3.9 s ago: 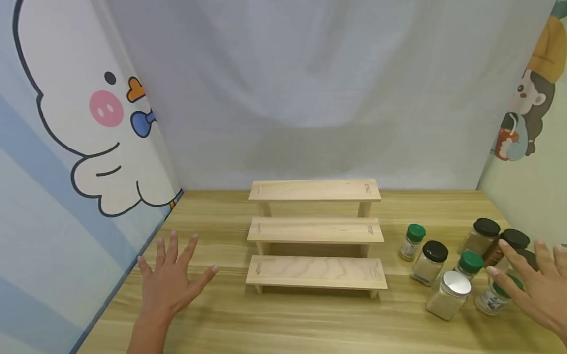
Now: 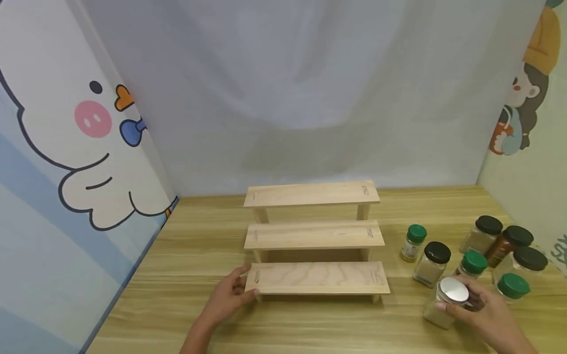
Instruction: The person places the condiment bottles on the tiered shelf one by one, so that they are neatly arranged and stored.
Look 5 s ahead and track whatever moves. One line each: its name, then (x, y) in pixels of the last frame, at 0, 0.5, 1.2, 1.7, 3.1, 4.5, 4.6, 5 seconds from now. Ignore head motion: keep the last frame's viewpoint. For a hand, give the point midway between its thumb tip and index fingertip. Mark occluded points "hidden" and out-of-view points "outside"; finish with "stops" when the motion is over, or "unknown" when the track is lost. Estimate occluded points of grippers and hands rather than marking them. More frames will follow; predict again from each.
silver-lidded glass spice jar: (446, 303) (414, 280) (394, 255) (369, 237) (293, 174) (267, 177) stops
right hand: (428, 280) (399, 262) (381, 236) (358, 221) (286, 158) (257, 162) (257, 162) (277, 168)

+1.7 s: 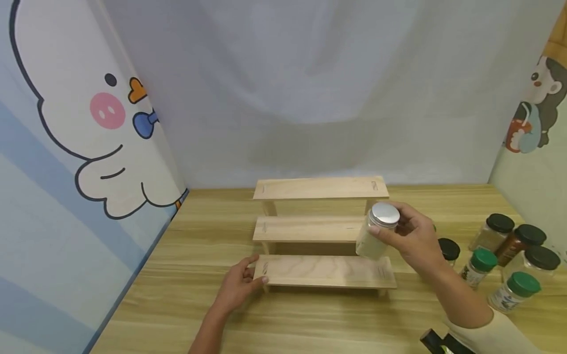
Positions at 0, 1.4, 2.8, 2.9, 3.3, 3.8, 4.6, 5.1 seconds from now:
silver-lidded glass spice jar: (377, 231) (303, 168) (277, 171) stops
right hand: (367, 215) (296, 152) (266, 155) (267, 155) (287, 161) (307, 177) (357, 196) (403, 206)

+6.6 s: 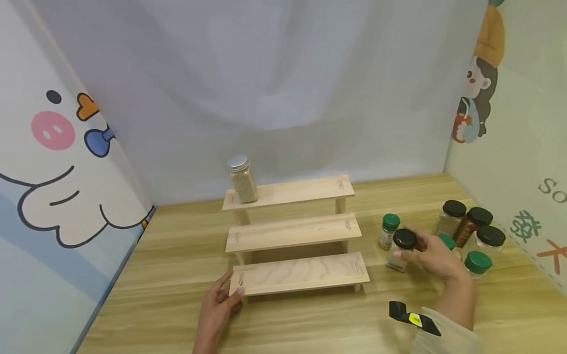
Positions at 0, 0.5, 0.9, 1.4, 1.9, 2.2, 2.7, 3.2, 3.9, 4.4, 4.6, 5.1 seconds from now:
black-lidded square jar of pale spice: (400, 250) (401, 252) (397, 249) (391, 223) (379, 203) (368, 197) (333, 189) (308, 180) (288, 172) stops
right hand: (389, 235) (390, 244) (386, 240) (381, 216) (372, 196) (359, 190) (328, 181) (303, 174) (282, 162) (284, 165) (283, 165) (303, 174)

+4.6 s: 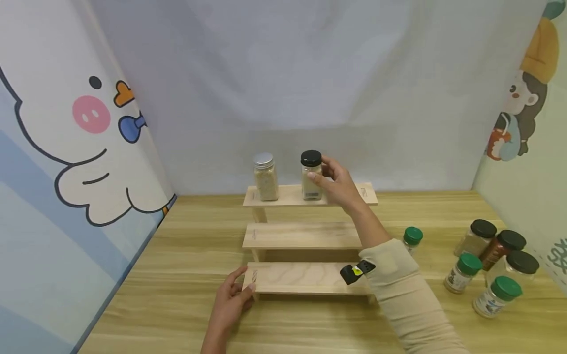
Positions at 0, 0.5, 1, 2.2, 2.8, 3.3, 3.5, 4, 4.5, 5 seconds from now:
green-capped shaker of yellowish spice: (410, 242) (410, 242) (410, 242) (410, 242) (411, 246) (415, 241) (416, 240) (410, 224) (397, 211) (385, 193)
right hand: (307, 166) (328, 177) (359, 193) (406, 220) (399, 232) (405, 228) (405, 226) (404, 212) (390, 201) (379, 183)

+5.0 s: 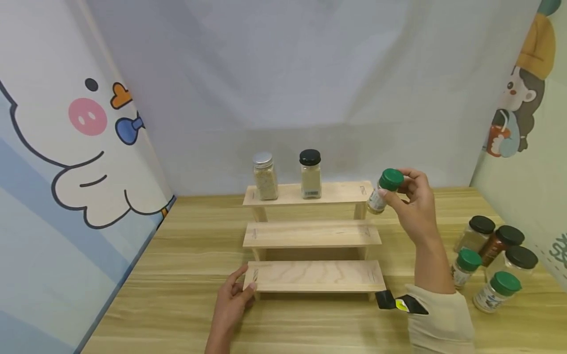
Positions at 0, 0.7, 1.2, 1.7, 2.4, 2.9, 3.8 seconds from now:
green-capped shaker of yellowish spice: (384, 191) (358, 174) (351, 172) stops
right hand: (378, 181) (353, 161) (345, 159) (347, 163) (365, 199) (386, 217) (436, 246)

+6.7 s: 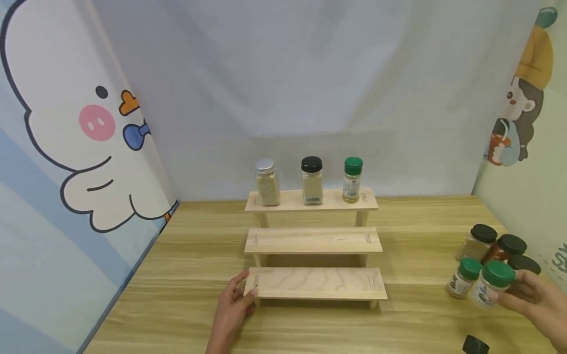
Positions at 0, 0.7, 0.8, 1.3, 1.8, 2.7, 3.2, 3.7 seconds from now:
green-capped shaker of white seasoning: (492, 284) (418, 256) (406, 255) (371, 254) (334, 235) (280, 223) (270, 226) (270, 226)
right hand: (477, 276) (407, 250) (396, 250) (362, 249) (329, 230) (278, 220) (267, 220) (277, 225)

